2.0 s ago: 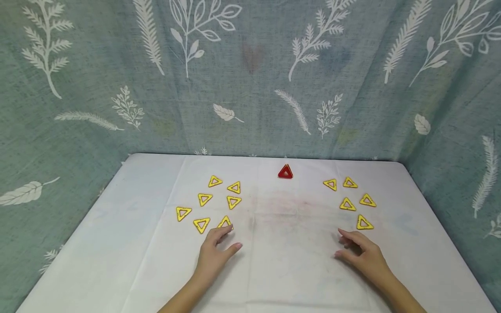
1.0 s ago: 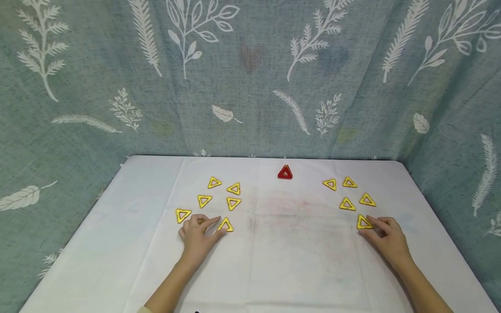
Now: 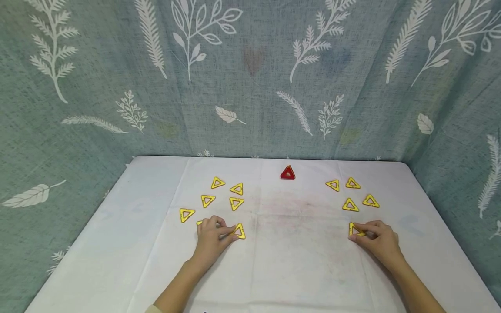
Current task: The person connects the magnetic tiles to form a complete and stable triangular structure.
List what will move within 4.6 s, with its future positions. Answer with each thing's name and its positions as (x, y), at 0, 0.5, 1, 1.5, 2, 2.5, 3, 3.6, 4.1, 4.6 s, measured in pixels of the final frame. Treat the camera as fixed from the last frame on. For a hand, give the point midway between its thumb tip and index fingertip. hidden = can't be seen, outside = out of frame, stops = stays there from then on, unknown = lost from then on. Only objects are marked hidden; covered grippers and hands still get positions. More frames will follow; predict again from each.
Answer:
yellow and red triangular magnetic tile: (239, 232) (252, 234) (264, 236) (276, 238) (288, 238) stops
yellow and red triangular magnetic tile: (355, 230) (344, 233) (330, 235) (316, 237) (304, 238) stops
left hand: (228, 233) (241, 235) (253, 236) (264, 236) (277, 237) (280, 237) (273, 239) (245, 250) (209, 253) (188, 235)
right hand: (342, 229) (331, 233) (317, 235) (302, 237) (291, 239) stops

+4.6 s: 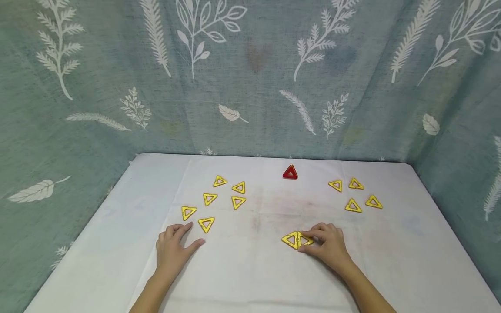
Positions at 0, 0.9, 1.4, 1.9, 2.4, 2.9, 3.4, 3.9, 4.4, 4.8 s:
yellow and red triangular magnetic tile: (206, 223) (224, 219) (234, 218) (245, 220) (259, 220) (274, 223) (283, 229) stops
left hand: (190, 232) (212, 220) (223, 219) (234, 220) (246, 220) (261, 223) (270, 228) (270, 227) (242, 234) (228, 227)

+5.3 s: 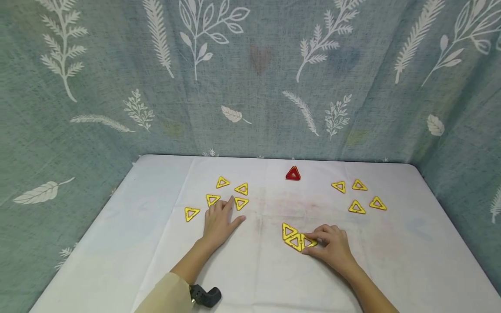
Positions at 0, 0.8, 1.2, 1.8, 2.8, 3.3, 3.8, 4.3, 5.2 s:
yellow and red triangular magnetic tile: (241, 203) (247, 213) (252, 224) (261, 232) (281, 244) (287, 247) (288, 248) (288, 252) (288, 260)
left hand: (230, 206) (235, 213) (240, 222) (250, 231) (270, 242) (276, 244) (277, 246) (274, 232) (276, 239)

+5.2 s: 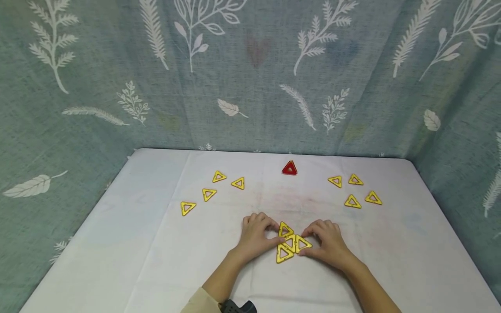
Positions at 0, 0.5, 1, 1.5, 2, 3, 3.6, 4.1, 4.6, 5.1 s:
yellow and red triangular magnetic tile: (302, 244) (300, 238) (301, 236) (298, 235) (296, 235) (296, 242) (291, 240) stops
yellow and red triangular magnetic tile: (285, 230) (284, 230) (285, 234) (287, 234) (289, 235) (290, 245) stops
yellow and red triangular magnetic tile: (283, 254) (285, 252) (288, 253) (289, 252) (289, 252) (300, 256) (301, 250) (303, 243) (301, 242) (296, 241)
left hand: (272, 234) (271, 235) (273, 237) (276, 237) (276, 237) (277, 240) (274, 244) (276, 241) stops
right hand: (291, 244) (294, 241) (291, 238) (287, 238) (287, 238) (284, 253) (288, 248) (295, 243) (295, 244) (289, 241)

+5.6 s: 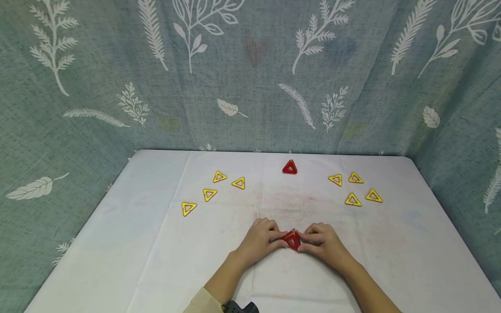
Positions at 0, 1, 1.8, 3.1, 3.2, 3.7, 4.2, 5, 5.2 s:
yellow and red triangular magnetic tile: (293, 242) (292, 232) (290, 204) (291, 181) stops
yellow and red triangular magnetic tile: (292, 236) (289, 228) (288, 200) (289, 178) stops
yellow and red triangular magnetic tile: (291, 241) (292, 231) (290, 203) (291, 180) stops
yellow and red triangular magnetic tile: (297, 239) (295, 228) (292, 200) (293, 178) stops
left hand: (278, 238) (277, 230) (276, 203) (275, 180) (276, 180) (272, 187) (258, 195) (233, 192) (231, 186)
right hand: (288, 241) (288, 233) (286, 204) (286, 181) (287, 181) (288, 187) (294, 201) (334, 218) (336, 215)

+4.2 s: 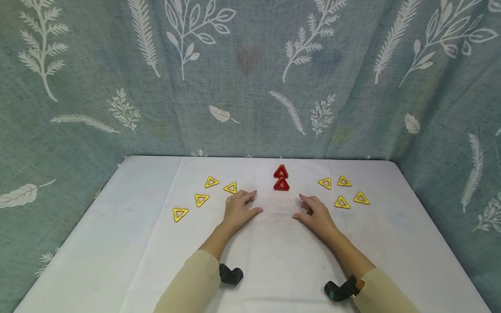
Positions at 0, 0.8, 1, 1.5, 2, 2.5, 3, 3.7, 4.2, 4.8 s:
yellow triangular magnetic tile: (231, 188) (231, 188) (231, 188) (234, 189) (239, 193) (247, 203) (254, 214) (265, 224) (275, 231) (283, 236)
yellow triangular magnetic tile: (341, 203) (341, 203) (341, 203) (342, 202) (341, 204) (337, 210) (331, 218) (316, 225) (302, 231) (294, 236)
left hand: (250, 199) (225, 196) (224, 191) (225, 188) (230, 192) (238, 203) (245, 214) (257, 225) (267, 233) (270, 236)
right hand: (286, 204) (324, 220) (326, 218) (331, 204) (329, 203) (325, 210) (317, 218) (302, 226) (288, 233) (281, 238)

